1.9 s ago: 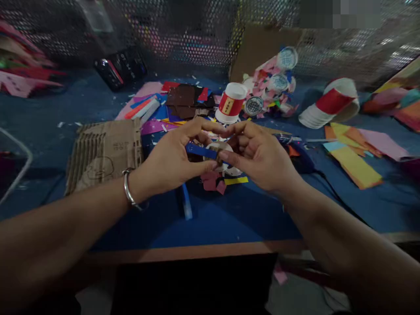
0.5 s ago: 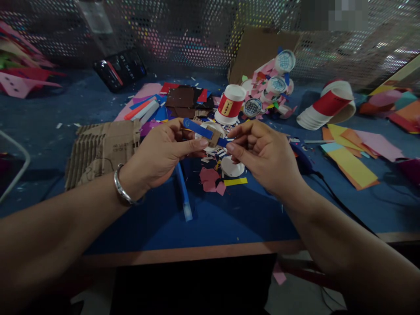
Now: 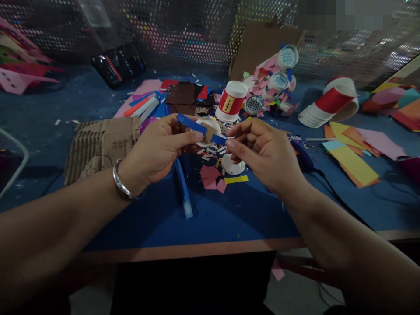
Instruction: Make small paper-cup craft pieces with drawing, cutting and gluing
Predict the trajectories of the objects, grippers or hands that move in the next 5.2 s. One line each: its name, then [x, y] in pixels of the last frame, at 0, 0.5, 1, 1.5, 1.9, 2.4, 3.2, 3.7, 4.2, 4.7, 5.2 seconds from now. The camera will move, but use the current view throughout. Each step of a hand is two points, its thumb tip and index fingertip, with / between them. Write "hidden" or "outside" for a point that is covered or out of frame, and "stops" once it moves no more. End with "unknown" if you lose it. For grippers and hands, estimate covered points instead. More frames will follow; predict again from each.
blue paper strip with cardboard and cup-base backing: [206, 132] [190, 117] [194, 122] [198, 126] [199, 127] [203, 134] [206, 142] [206, 144] [207, 147] [207, 151] [205, 153]
white round paper-cup base: [232, 164] [232, 164] [231, 161] [243, 146] [242, 150] [237, 140] [224, 150] stops
left hand: [207, 134]/[198, 127] [192, 119]/[187, 112] [197, 123]/[192, 115] [199, 126]/[192, 119] [199, 128]/[193, 120] [203, 135]/[199, 127] [223, 165]/[217, 137] [230, 170]/[215, 140] [231, 168]/[216, 141] [224, 160]/[217, 142] [227, 164]/[217, 142]
right hand: [223, 141]/[229, 138] [221, 159]/[232, 160] [226, 161]/[235, 169] [253, 136]/[247, 137] [234, 149]/[245, 148] [229, 149]/[235, 133] [220, 161]/[221, 140] [220, 163]/[222, 142] [218, 162]/[222, 141] [222, 165]/[223, 143] [224, 164]/[222, 144]

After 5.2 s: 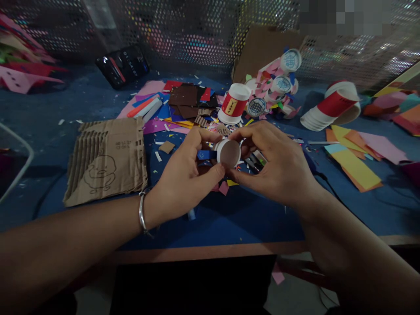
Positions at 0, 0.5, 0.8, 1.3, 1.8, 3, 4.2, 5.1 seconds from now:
blue paper strip with cardboard and cup-base backing: [209, 155] [210, 156] [215, 153] [212, 149] [213, 146] [216, 163] [219, 158] [215, 147]
white round paper-cup base: [229, 154] [231, 157] [229, 161] [227, 154] [226, 151] [220, 154] [223, 150] [221, 151]
left hand: [231, 166]/[221, 145] [229, 165]/[225, 146] [231, 160]/[226, 149] [222, 163]/[231, 140] [225, 161]/[231, 136] [224, 155]/[220, 155] [233, 151]/[226, 153] [237, 156]/[231, 152]
right hand: [228, 166]/[227, 146] [230, 167]/[229, 148] [230, 171]/[225, 152] [224, 167]/[223, 145] [241, 149]/[234, 148] [226, 163]/[227, 167] [231, 164]/[227, 158] [232, 161]/[233, 162]

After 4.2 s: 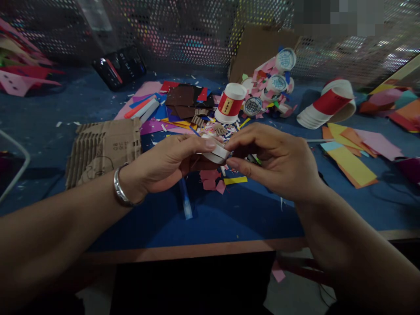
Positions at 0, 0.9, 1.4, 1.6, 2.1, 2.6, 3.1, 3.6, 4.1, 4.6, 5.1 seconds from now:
blue paper strip with cardboard and cup-base backing: [214, 157] [210, 146] [209, 148] [209, 148] [210, 143] [207, 144] [204, 136] [189, 130] [192, 125] [211, 139] [214, 131]
white round paper-cup base: [217, 149] [216, 150] [215, 151] [215, 150] [215, 150] [213, 151] [215, 147] [206, 136] [210, 137] [218, 153] [219, 150]
left hand: [227, 149]/[221, 152] [231, 155]/[225, 151] [229, 167]/[226, 154] [227, 173]/[226, 154] [232, 153]/[224, 155] [230, 139]/[223, 154] [228, 143]/[216, 151] [215, 139]/[211, 136] [216, 139]/[207, 127] [226, 153]/[223, 141] [231, 169]/[220, 150]
right hand: [225, 162]/[222, 157] [226, 159]/[228, 161] [225, 161]/[226, 164] [226, 162]/[226, 164] [226, 160]/[225, 165] [226, 162]/[220, 168] [220, 164]/[221, 166] [229, 148]/[227, 142] [226, 149]/[227, 142] [217, 154]/[223, 153] [219, 146]/[225, 150]

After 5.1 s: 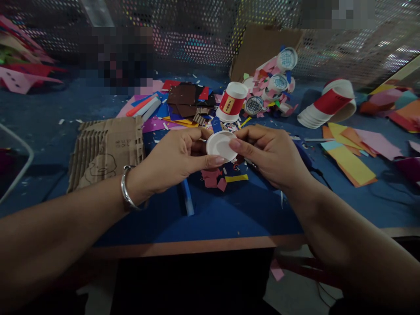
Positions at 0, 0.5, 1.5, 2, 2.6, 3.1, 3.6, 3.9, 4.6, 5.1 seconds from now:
blue paper strip with cardboard and cup-base backing: [217, 128] [189, 95] [180, 118] [191, 90] [197, 128] [190, 119] [185, 121] [183, 119] [178, 101] [198, 115]
white round paper-cup base: [222, 147] [194, 114] [172, 99] [197, 107] [208, 137] [178, 103] [176, 104] [173, 102] [188, 114] [208, 130]
blue marker pen: [187, 195] [187, 195] [187, 195] [187, 195] [187, 195] [187, 195] [187, 195] [187, 195] [248, 143] [241, 138]
translucent white glue stick: hidden [269, 169] [269, 169] [269, 169] [285, 166] [277, 159] [260, 168] [240, 151] stops
left hand: [233, 165]/[222, 148] [196, 115]/[197, 113] [184, 102]/[172, 100] [201, 115]/[196, 111] [214, 145]/[205, 126] [183, 111]/[176, 101] [182, 111]/[175, 103] [184, 109]/[176, 100] [192, 121]/[187, 107] [204, 134]/[204, 125]
right hand: [222, 143]/[227, 148] [240, 123]/[242, 134] [243, 133]/[240, 137] [265, 140]/[262, 144] [271, 160]/[262, 159] [273, 157]/[264, 147] [267, 156]/[249, 151] [192, 186]/[181, 186] [230, 148]/[228, 148] [229, 141]/[226, 137]

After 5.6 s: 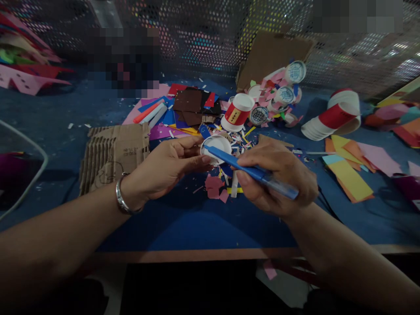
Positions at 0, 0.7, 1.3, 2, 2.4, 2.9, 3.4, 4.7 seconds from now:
blue paper strip with cardboard and cup-base backing: [206, 134] [202, 129] [216, 140] [212, 137] [212, 137] [212, 137] [208, 133] [213, 141]
white round paper-cup base: [216, 150] [209, 141] [219, 157] [216, 153] [217, 153] [216, 154] [214, 148] [216, 158]
blue marker pen: [251, 171] [261, 172] [268, 168] [261, 180] [258, 178] [260, 175] stops
left hand: [225, 158]/[217, 152] [215, 153]/[203, 130] [225, 174]/[226, 153] [224, 171]/[219, 150] [224, 172]/[218, 151] [224, 171]/[219, 155] [222, 166]/[215, 147] [226, 173]/[222, 159]
right hand: [238, 173]/[236, 174] [245, 168]/[243, 169] [250, 163]/[245, 166] [243, 175]/[238, 180] [243, 173]/[238, 181] [246, 168]/[240, 175] [247, 170]/[246, 177] [248, 168]/[245, 177]

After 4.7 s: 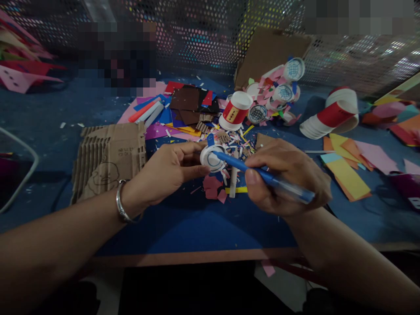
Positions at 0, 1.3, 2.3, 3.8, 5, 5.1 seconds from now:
blue marker pen: [262, 176] [263, 179] [263, 177] [266, 177] [260, 184] [259, 184]
right hand: [247, 168]/[243, 178] [246, 173]/[242, 181] [248, 169]/[245, 179] [249, 170]/[247, 180] [243, 176]/[240, 188] [243, 176]/[240, 186]

